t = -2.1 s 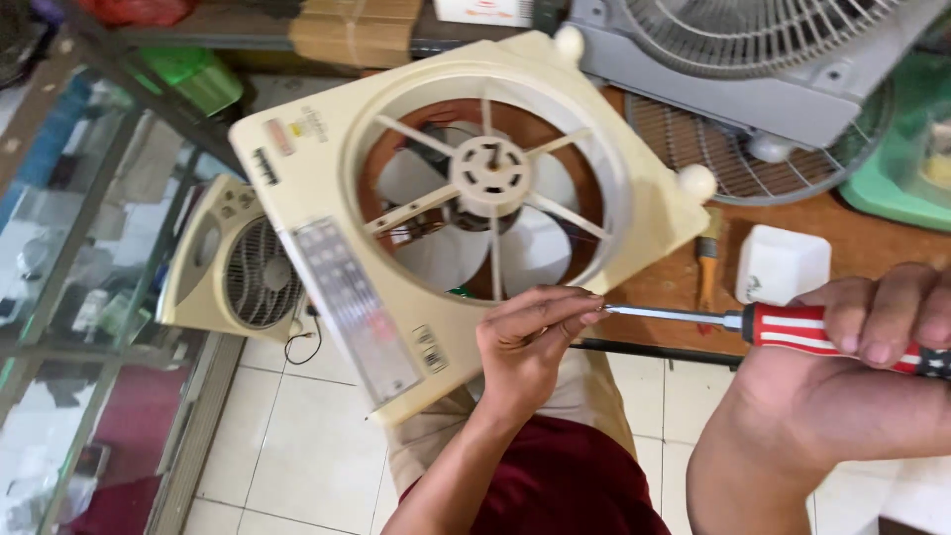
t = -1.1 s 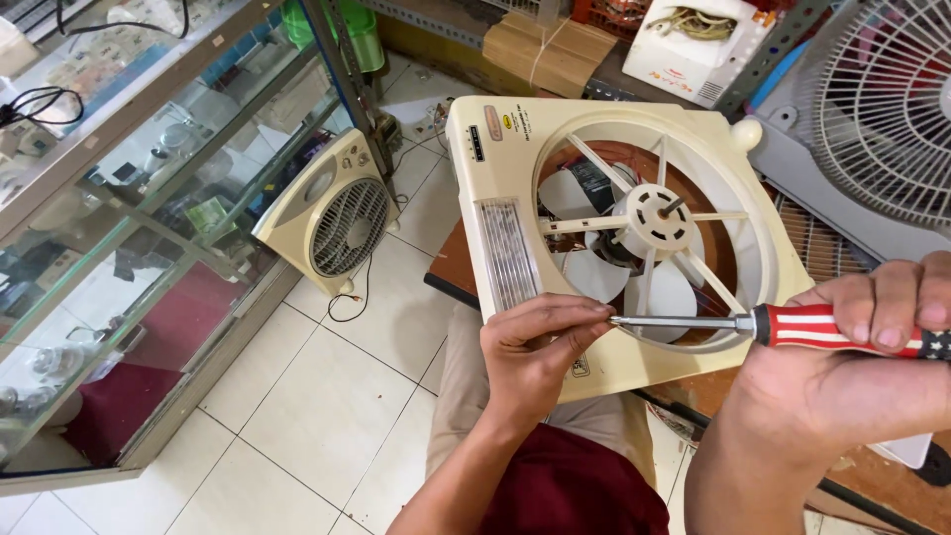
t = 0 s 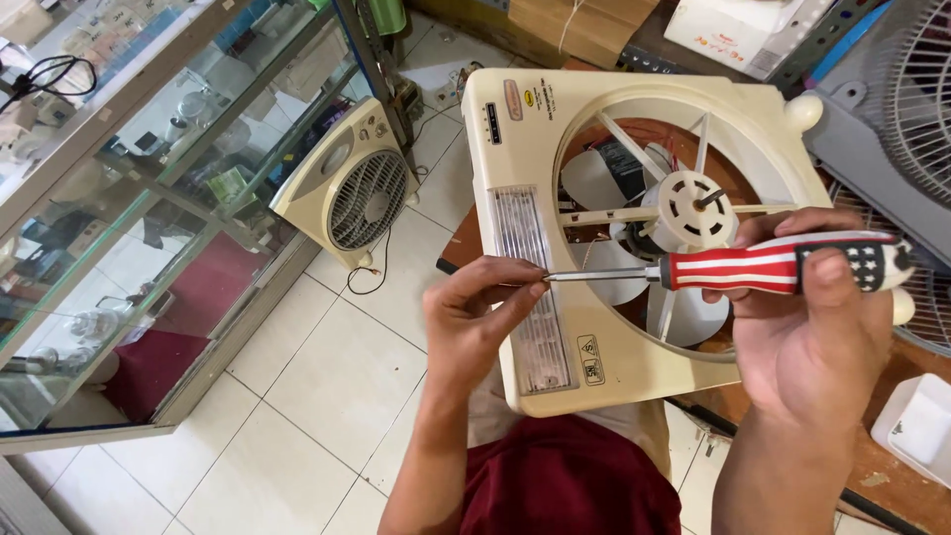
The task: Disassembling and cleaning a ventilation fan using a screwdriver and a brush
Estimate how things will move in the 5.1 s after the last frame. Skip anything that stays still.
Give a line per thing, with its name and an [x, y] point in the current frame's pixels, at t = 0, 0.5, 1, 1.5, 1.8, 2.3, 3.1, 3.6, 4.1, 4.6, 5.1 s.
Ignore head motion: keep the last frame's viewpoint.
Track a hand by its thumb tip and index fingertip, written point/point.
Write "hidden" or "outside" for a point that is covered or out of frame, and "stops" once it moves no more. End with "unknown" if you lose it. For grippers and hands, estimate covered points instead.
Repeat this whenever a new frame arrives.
stars-and-stripes screwdriver: [743, 269] [692, 340] [695, 357] [655, 379] [635, 372] [641, 379] [648, 355] [648, 355] [620, 366] [633, 363] [621, 355]
small screw: [545, 278] [541, 386] [557, 380] hidden hidden hidden hidden hidden hidden hidden hidden
left hand: [541, 290]/[539, 278] [498, 357]/[505, 333] [512, 396]/[474, 286] [542, 370]/[506, 302] [541, 369]/[505, 298] [543, 367]/[507, 298] [544, 363]/[507, 293] [546, 364]/[505, 292] [547, 365]/[507, 296] [543, 361]/[504, 292] [540, 357]/[502, 294]
right hand: [825, 261]/[792, 234] [739, 318]/[721, 300] [722, 340]/[734, 318] [640, 407]/[680, 330] [676, 412]/[675, 345] [698, 440]/[692, 343] [674, 354]/[719, 304] [677, 355]/[696, 303] [642, 387]/[661, 312] [629, 367]/[681, 304] [637, 378]/[645, 310]

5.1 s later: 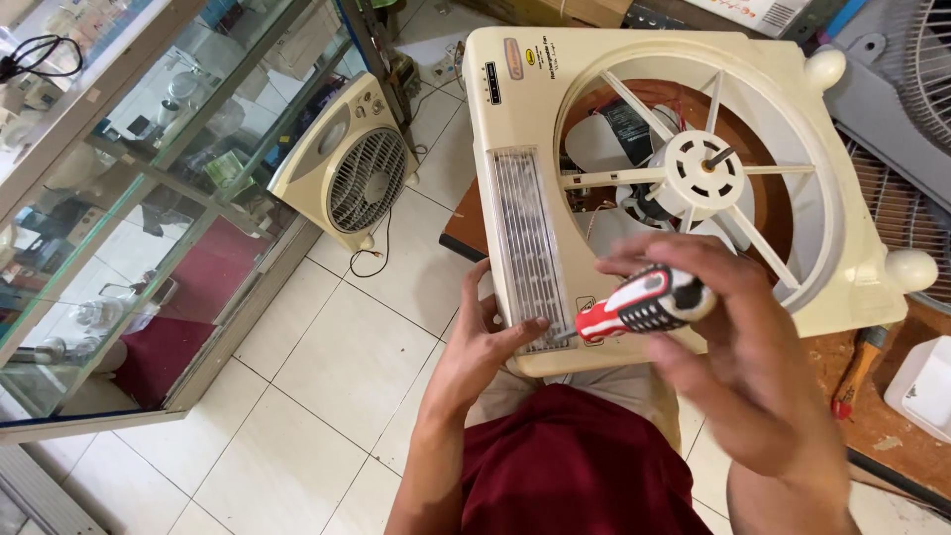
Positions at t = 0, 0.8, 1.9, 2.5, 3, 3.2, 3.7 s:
cream box fan housing with blades: [669, 193] [665, 197] [671, 198] [670, 202] [662, 211] [649, 212] [613, 203]
stars-and-stripes screwdriver: [624, 312] [612, 342] [633, 331] [681, 330] outside outside outside
left hand: [542, 323]/[502, 263] [547, 326]/[504, 263] [543, 326]/[504, 263] [552, 330]/[511, 268] [503, 262]/[496, 232] [488, 238]/[485, 220] [455, 209]/[475, 229]
right hand: [641, 336]/[649, 264] [615, 375]/[624, 312] [631, 348]/[682, 284] [679, 351]/[763, 288] outside outside outside

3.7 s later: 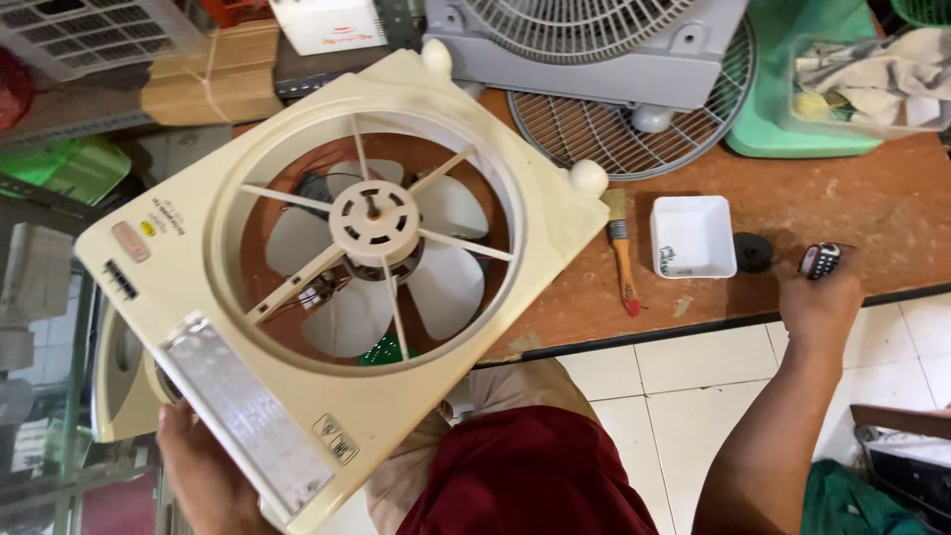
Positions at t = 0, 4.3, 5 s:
stars-and-stripes screwdriver: [819, 262] [796, 233] [531, 344]
left hand: [170, 407]/[216, 400] [258, 441]/[237, 409] [252, 410]/[233, 385]
right hand: [782, 266]/[819, 257] [762, 238]/[795, 233] [502, 369]/[513, 314]

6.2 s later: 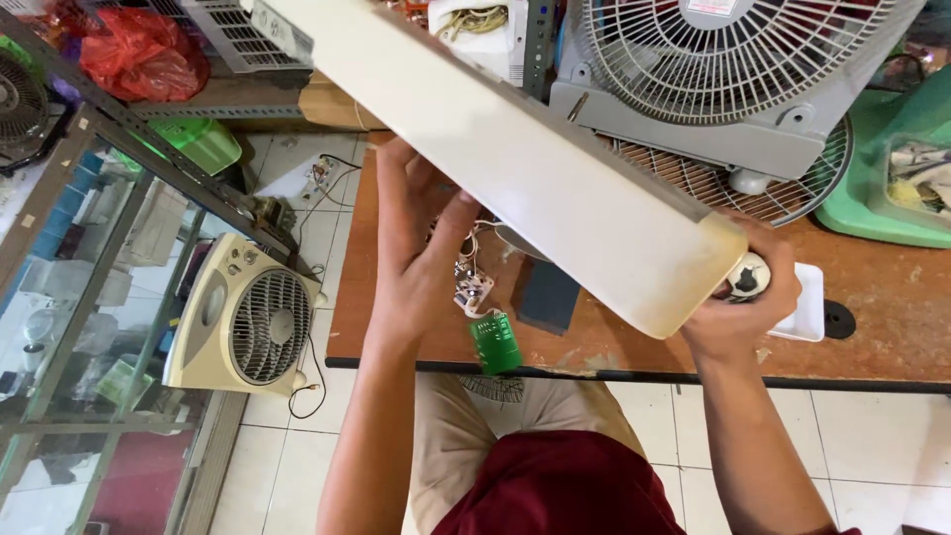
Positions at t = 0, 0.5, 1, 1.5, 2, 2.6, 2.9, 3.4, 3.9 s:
cream box fan housing with blades: [513, 163] [517, 159] [567, 146] [667, 110] [698, 95] [690, 80] [688, 78] [692, 76] [696, 72]
stars-and-stripes screwdriver: [744, 278] [750, 279] [765, 277] [785, 242] [815, 203] [827, 155] [831, 143] [839, 133] [834, 133]
brown circuit board: [470, 285] [458, 274] [447, 264] [433, 248] [416, 218] [478, 190] [480, 173] [482, 142] [450, 108]
green circuit board: [495, 342] [495, 342] [506, 336] [498, 310] [492, 289] [579, 234] [577, 225] [567, 237] [502, 227]
left hand: [466, 197]/[448, 155] [475, 267]/[433, 229] [468, 278]/[453, 276] [454, 262]/[440, 261] [429, 225]/[422, 228] [514, 207]/[476, 186] [509, 187]/[474, 169] [508, 157]/[491, 142] [458, 107]/[469, 118]
right hand: [682, 247]/[729, 229] [692, 253]/[728, 239] [689, 244]/[747, 223] [736, 208]/[805, 174] [803, 150]/[862, 127] [824, 98]/[877, 88] [830, 84]/[882, 67] [823, 71]/[891, 67] [813, 70]/[848, 81]

